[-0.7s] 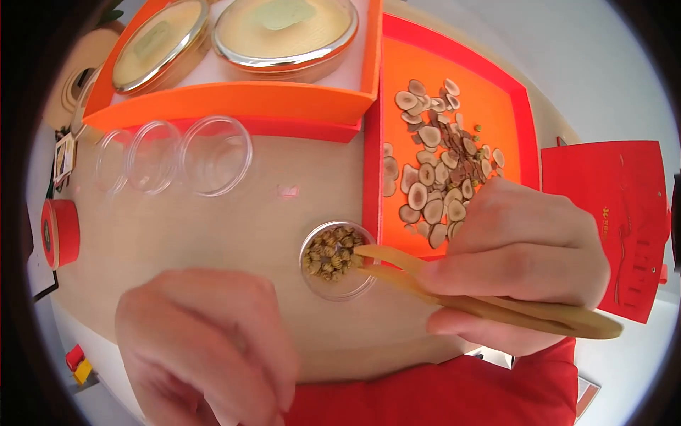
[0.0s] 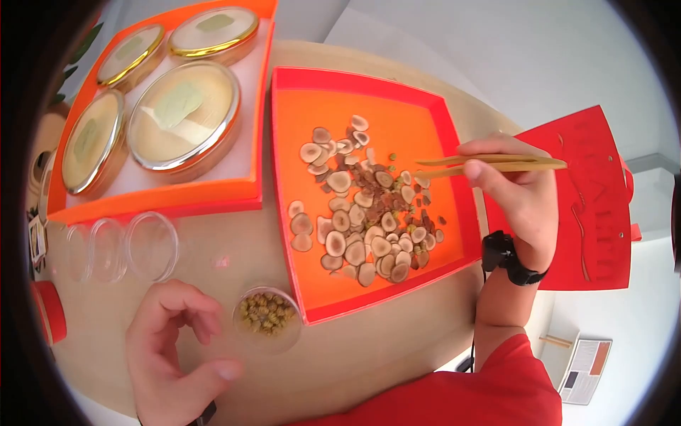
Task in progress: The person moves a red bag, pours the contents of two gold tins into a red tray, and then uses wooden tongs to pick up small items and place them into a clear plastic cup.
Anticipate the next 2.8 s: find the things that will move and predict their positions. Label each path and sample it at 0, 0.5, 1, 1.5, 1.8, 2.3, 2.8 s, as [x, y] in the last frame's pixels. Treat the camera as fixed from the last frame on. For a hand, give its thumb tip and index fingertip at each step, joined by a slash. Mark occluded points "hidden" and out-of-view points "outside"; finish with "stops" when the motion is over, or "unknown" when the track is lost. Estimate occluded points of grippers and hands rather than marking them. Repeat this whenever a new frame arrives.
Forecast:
wooden tongs: [490, 165] [465, 177] [475, 182] [460, 180] [454, 180] [432, 325] [473, 269]
small dried yellow flower bud: hidden [398, 186] [398, 186] [398, 186] [393, 187] [334, 310] hidden
left hand: [244, 367]/[196, 302] [275, 373]/[247, 284] [265, 374]/[241, 286] [259, 375]/[244, 288] [257, 375]/[241, 289] [266, 372]/[250, 286] [268, 368]/[247, 283]
right hand: [465, 165]/[466, 151] [438, 185]/[440, 171] [451, 187]/[452, 172] [436, 189]/[437, 176] [429, 188]/[429, 176] [427, 373]/[425, 307] [467, 272]/[455, 234]

